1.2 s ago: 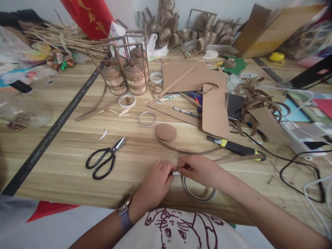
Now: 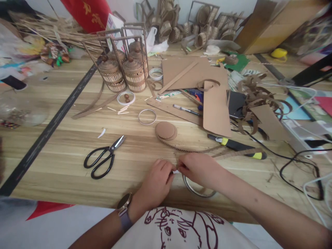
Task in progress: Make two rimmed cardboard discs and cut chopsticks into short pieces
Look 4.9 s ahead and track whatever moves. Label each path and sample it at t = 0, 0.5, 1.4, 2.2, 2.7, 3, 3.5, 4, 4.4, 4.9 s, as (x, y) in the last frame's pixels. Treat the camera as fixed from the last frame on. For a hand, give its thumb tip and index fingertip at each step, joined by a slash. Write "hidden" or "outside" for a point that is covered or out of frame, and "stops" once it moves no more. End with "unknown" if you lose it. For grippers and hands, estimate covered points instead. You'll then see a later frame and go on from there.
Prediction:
thin roll of white double-sided tape: (200, 182) (199, 181) (200, 181) (200, 181) (199, 182) (203, 184) (218, 178) (228, 179) stops
left hand: (170, 173)/(175, 175) (170, 173)/(175, 175) (172, 173)/(176, 177) (171, 174)/(172, 179) (177, 175)/(178, 176) (177, 176)/(177, 178) (176, 176)/(175, 180) stops
right hand: (182, 165)/(184, 171) (182, 165)/(184, 171) (181, 165)/(184, 170) (182, 165)/(184, 171) (180, 164)/(184, 170) (185, 167)/(192, 179) (197, 168)/(201, 176) (205, 166)/(208, 169) stops

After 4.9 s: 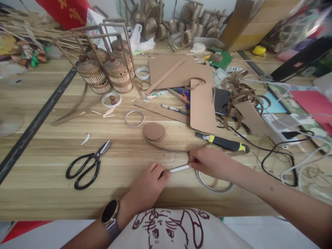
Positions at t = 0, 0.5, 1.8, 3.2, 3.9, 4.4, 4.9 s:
long narrow cardboard strip: (205, 160) (196, 166) (197, 170) (202, 169) (205, 169) (209, 169) (208, 173)
thin roll of white double-sided tape: (214, 176) (204, 178) (220, 182) (234, 183) (234, 182) (234, 183) (237, 185)
left hand: (163, 177)/(170, 173) (152, 178)/(158, 174) (168, 181)/(172, 176) (164, 182)/(172, 177) (190, 180)/(188, 181) (199, 174)/(201, 171) (165, 150)/(161, 150)
right hand: (193, 163)/(195, 166) (184, 164)/(185, 168) (202, 172)/(205, 176) (216, 168)/(216, 170) (214, 168)/(214, 169) (216, 169)/(216, 170) (218, 172)/(221, 175)

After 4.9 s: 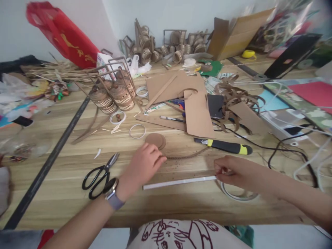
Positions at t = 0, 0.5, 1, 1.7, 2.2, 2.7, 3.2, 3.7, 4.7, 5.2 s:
long narrow cardboard strip: (210, 178) (221, 173) (211, 172) (206, 172) (189, 171) (188, 179) (195, 181) (195, 180) (191, 176) (194, 174)
thin roll of white double-sided tape: (240, 187) (254, 187) (243, 182) (242, 183) (228, 177) (224, 176) (235, 187) (229, 184) (226, 182) (229, 183)
round cardboard disc: (155, 140) (156, 140) (185, 169) (188, 171) (187, 170) (181, 172) (188, 173) (184, 173) (184, 170) (178, 169)
left hand: (164, 157)/(161, 158) (151, 138)/(152, 134) (180, 169)/(184, 168) (183, 173)/(187, 171) (182, 171)/(182, 172) (165, 192)/(161, 177) (149, 183)/(151, 183) (172, 169)/(176, 166) (179, 172)/(183, 167) (170, 167)/(172, 167)
right hand: (219, 175)/(223, 178) (227, 172)/(236, 176) (219, 171)/(220, 173) (211, 170)/(219, 174) (197, 172)/(201, 176) (191, 176)/(193, 181) (198, 171)/(205, 177) (199, 172)/(202, 177) (206, 169)/(198, 173) (200, 170)/(203, 172)

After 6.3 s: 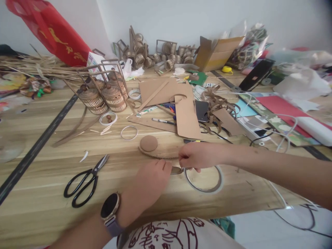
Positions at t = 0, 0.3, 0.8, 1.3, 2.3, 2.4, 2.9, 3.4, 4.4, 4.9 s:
long narrow cardboard strip: (182, 172) (182, 170) (174, 174) (175, 174) (163, 176) (163, 177) (163, 177) (161, 178) (146, 176) (140, 174)
thin roll of white double-sided tape: (204, 176) (206, 173) (194, 179) (200, 179) (209, 179) (209, 179) (210, 179) (209, 179) (199, 178) (198, 182)
round cardboard disc: (174, 170) (166, 168) (156, 155) stops
left hand: (160, 173)/(168, 171) (155, 166)/(159, 161) (158, 164)/(163, 161) (173, 172)/(174, 180) (175, 171)/(175, 177) (175, 172)/(175, 177) (176, 172)/(175, 178) (174, 172)/(174, 179) (181, 172)/(183, 178) (177, 172)/(184, 174)
right hand: (184, 165)/(191, 170) (189, 168)/(192, 172) (183, 174)/(183, 176) (188, 173)/(184, 176) (190, 170)/(195, 174) (191, 169)/(194, 174) (193, 167)/(195, 174) (192, 168)/(196, 175) (189, 171)/(189, 179) (189, 170)/(178, 174)

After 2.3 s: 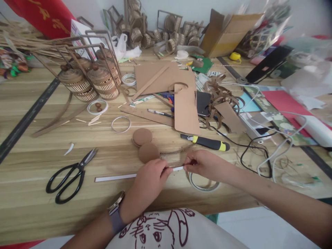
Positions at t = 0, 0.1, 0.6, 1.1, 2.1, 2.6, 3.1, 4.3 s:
long narrow cardboard strip: (156, 173) (156, 173) (155, 174) (154, 174) (137, 174) (130, 172) (130, 165) (116, 154)
thin roll of white double-sided tape: (204, 178) (204, 178) (204, 178) (204, 178) (194, 178) (193, 183) (194, 177) (227, 126)
left hand: (169, 169)/(168, 174) (169, 169)/(168, 174) (169, 169)/(168, 175) (167, 170)/(167, 176) (175, 171)/(176, 177) (171, 171)/(177, 173) (169, 171)/(170, 180) (154, 157)/(159, 166)
right hand: (185, 167)/(189, 172) (185, 166)/(189, 171) (188, 164)/(189, 171) (186, 165)/(190, 173) (183, 171)/(183, 178) (184, 171)/(171, 173) (187, 170)/(175, 156) (227, 135)/(225, 135)

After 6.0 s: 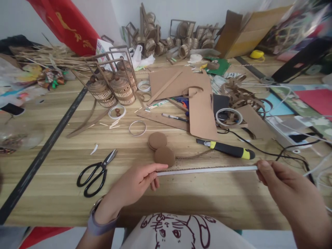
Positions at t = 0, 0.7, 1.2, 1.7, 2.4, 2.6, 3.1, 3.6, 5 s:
long narrow cardboard strip: (206, 169) (188, 179) (181, 182) (179, 176) (181, 177) (181, 177) (193, 178) (195, 179) (200, 177)
round cardboard disc: (164, 156) (164, 156) (164, 156) (177, 164) (182, 173) (180, 173) (184, 173) (186, 175) (184, 177)
left hand: (155, 173)/(168, 169) (151, 161)/(151, 162) (150, 163)/(149, 161) (146, 166)/(145, 164) (148, 169)/(148, 166) (160, 171)/(163, 166) (183, 177)/(187, 170) (186, 180)/(188, 175) (183, 182)/(190, 179)
right hand: (256, 162)/(261, 178) (226, 166)/(227, 176) (189, 156)/(189, 150) (182, 163)/(183, 163) (188, 173)/(184, 174) (186, 175)/(182, 176) (183, 175)/(183, 182) (185, 176)/(188, 185) (225, 180)/(218, 173)

